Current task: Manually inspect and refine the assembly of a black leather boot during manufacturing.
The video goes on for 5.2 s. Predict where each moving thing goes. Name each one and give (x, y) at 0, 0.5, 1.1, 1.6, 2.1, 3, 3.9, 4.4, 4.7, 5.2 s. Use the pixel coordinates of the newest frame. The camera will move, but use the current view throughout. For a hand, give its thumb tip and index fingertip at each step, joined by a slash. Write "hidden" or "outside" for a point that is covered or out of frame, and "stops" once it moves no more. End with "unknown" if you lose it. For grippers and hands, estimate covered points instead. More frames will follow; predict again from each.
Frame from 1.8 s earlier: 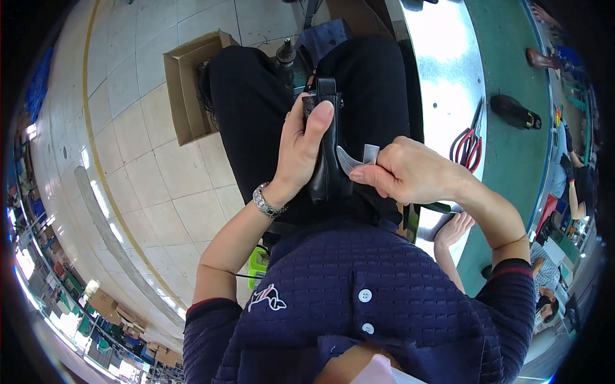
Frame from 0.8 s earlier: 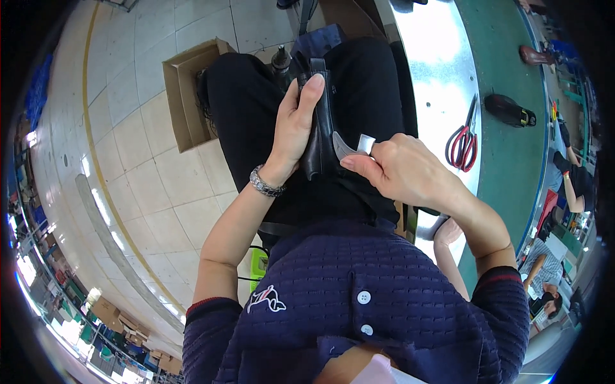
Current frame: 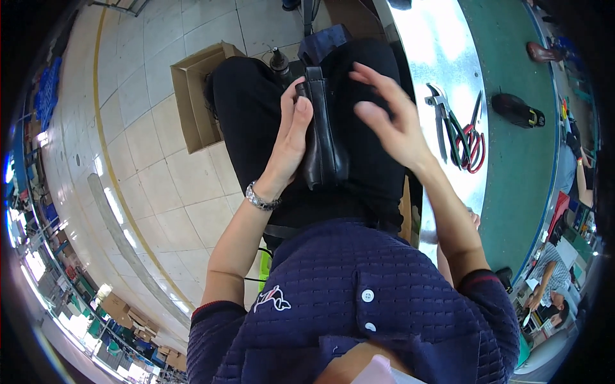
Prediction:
black leather ankle boot: (324, 134) (319, 146) (338, 150) (354, 117) (382, 121) (517, 202) (517, 202) (517, 202) hidden hidden
black leather ankle boot: (517, 110) (517, 110) (517, 110) (517, 110) (517, 110) (517, 110) (461, 166) (310, 99) (321, 119) (319, 137)
left hand: (301, 99)/(311, 86) (340, 180)/(299, 125) (294, 147)/(341, 145) (350, 123)/(358, 116) (423, 112)/(417, 81) (368, 99)/(373, 90) (415, 193)/(466, 103) (325, 169)/(281, 86) (325, 174)/(295, 104) (320, 141)/(296, 85)
right hand: (357, 109)/(361, 69) (295, 116)/(311, 88) (342, 237)/(351, 214) (414, 87)/(413, 41) (477, 77)/(465, 71) (527, 172)/(520, 158) (570, 179)/(556, 168) (318, 167)/(328, 84) (344, 168)/(337, 120) (344, 193)/(337, 137)

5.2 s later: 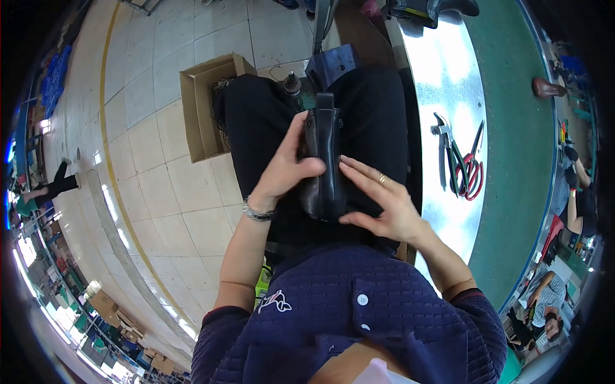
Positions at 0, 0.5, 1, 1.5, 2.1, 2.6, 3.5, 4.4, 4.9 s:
black leather ankle boot: (324, 161) (347, 196) (328, 158) (325, 151) (325, 159) (330, 168) (324, 123) (300, 134) (316, 137)
green-handled lasting pliers: (447, 149) (447, 149) (447, 149) (447, 149) (447, 149) (447, 149) (447, 149) (421, 134) (335, 89)
black tie string: hidden hidden hidden hidden hidden hidden hidden (285, 84) (295, 92)
left hand: (327, 169)/(305, 109) (357, 179)/(345, 149) (327, 126)/(322, 120) (322, 116)/(319, 121) (317, 126)/(315, 128) (330, 149)/(320, 131) (331, 181)/(308, 110) (290, 93)/(285, 88) (268, 70)/(267, 62)
right hand: (346, 219)/(343, 166) (358, 157)/(361, 151) (316, 103)/(336, 110) (346, 196)/(346, 145) (329, 215)/(347, 160) (347, 172)/(345, 144) (367, 151)/(362, 125) (418, 132)/(409, 108) (342, 108)/(344, 65)

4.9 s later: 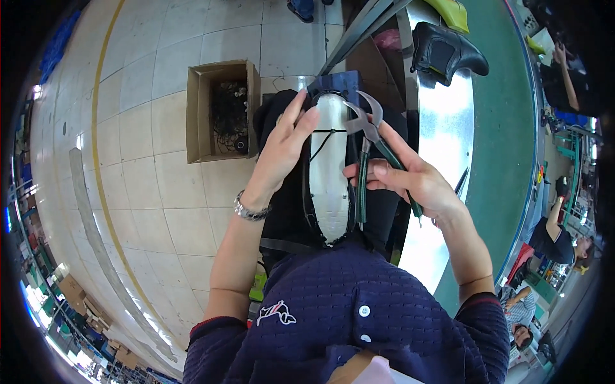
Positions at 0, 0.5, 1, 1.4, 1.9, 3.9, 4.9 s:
black leather ankle boot: (330, 168) (337, 169) (338, 171) (337, 173) (338, 169) (346, 190) (343, 215)
green-handled lasting pliers: (374, 149) (359, 133) (357, 137) (361, 135) (356, 91) (388, 211) (379, 240)
left hand: (315, 111)/(303, 94) (323, 103)/(325, 91) (325, 109)/(329, 95) (321, 107)/(324, 93) (326, 105)/(324, 91) (360, 165)/(348, 151) (354, 193)/(342, 184)
right hand: (377, 166)/(377, 120) (358, 141)/(363, 108) (364, 161)/(364, 114) (373, 160)/(364, 110) (371, 124)/(363, 74) (365, 233)/(385, 189) (360, 247)/(391, 252)

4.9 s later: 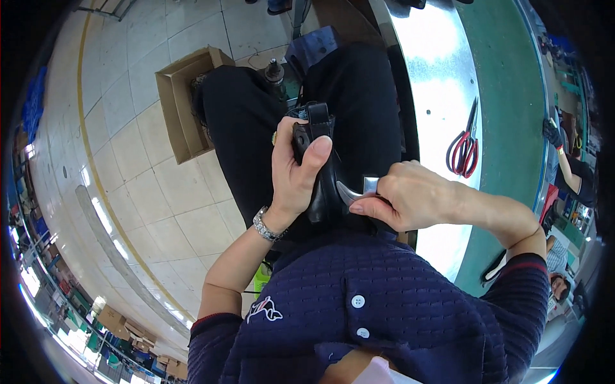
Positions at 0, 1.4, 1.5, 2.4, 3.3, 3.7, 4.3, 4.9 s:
black leather ankle boot: (323, 173) (313, 161) (312, 159) (309, 133) (317, 163) (313, 134) (332, 161) (323, 151)
green-handled lasting pliers: (377, 198) (366, 178) (366, 179) (361, 184) (369, 187) (393, 135) (439, 113) (439, 113)
left hand: (328, 141)/(315, 135) (305, 117)/(304, 126) (304, 113)/(305, 122) (295, 79)/(303, 93) (305, 120)/(307, 136) (291, 89)/(295, 113) (331, 130)/(320, 126) (313, 121)/(313, 115)
right hand: (354, 211)/(401, 211) (337, 183)/(389, 205) (333, 181)/(384, 210) (330, 191)/(351, 194) (343, 193)/(390, 211) (368, 127)/(391, 155) (358, 166)/(350, 129) (316, 195)/(345, 144)

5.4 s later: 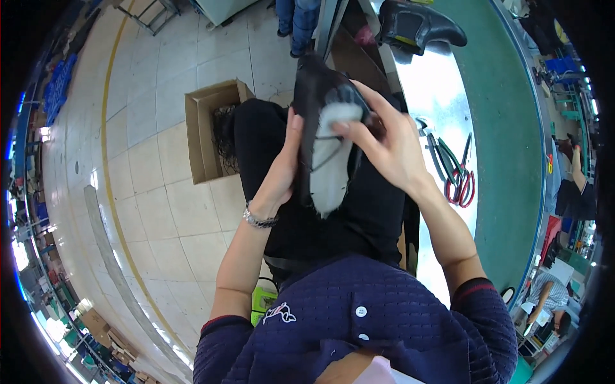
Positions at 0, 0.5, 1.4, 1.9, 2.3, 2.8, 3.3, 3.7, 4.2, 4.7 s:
black leather ankle boot: (327, 139) (309, 149) (312, 147) (312, 149) (310, 146) (313, 149) (296, 134) stops
green-handled lasting pliers: (437, 150) (437, 150) (437, 150) (437, 150) (437, 150) (437, 150) (437, 150) (432, 142) (430, 122) (412, 124)
red-handled scissors: (462, 177) (462, 177) (488, 207) (369, 189) (343, 169) (447, 140) (459, 128) stops
black tie string: (329, 141) (287, 107) (300, 100) (301, 103) (302, 101) (304, 103) (244, 97) hidden hidden hidden
left hand: (294, 120)/(309, 116) (273, 124)/(294, 126) (294, 156)/(281, 175) (295, 159)/(284, 175) (296, 160)/(283, 166) (303, 109)/(295, 97) (183, 87)/(184, 77) (166, 119)/(156, 115) outside outside
right hand: (340, 129)/(354, 90) (303, 94)/(318, 81) (485, 214)/(490, 212) (409, 198)/(355, 218) (353, 159)/(352, 207) (430, 145)/(439, 148) (467, 139)/(473, 130) (427, 147)/(437, 136) (439, 137)/(425, 136) (421, 127)/(413, 116)

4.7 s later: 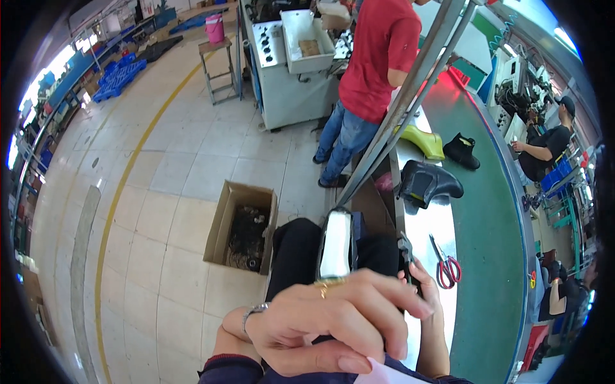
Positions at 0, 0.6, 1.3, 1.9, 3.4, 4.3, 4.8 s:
black leather ankle boot: (336, 250) (334, 272) (340, 268) (338, 272) (335, 273) (338, 266) (333, 268)
green-handled lasting pliers: (407, 261) (357, 279) (329, 269) (315, 232) (331, 257) (326, 273) (311, 298)
left hand: (350, 354)/(381, 363) (326, 285)/(309, 288) (324, 279)/(325, 264) (329, 256)/(327, 245) (318, 272)/(324, 255) (324, 285)/(321, 271) (328, 309)/(333, 291)
right hand: (413, 264)/(409, 256) (374, 297)/(367, 263) (366, 302)/(339, 274) (359, 266)/(327, 234) (363, 278)/(343, 255) (356, 276)/(314, 257) (345, 305)/(304, 285)

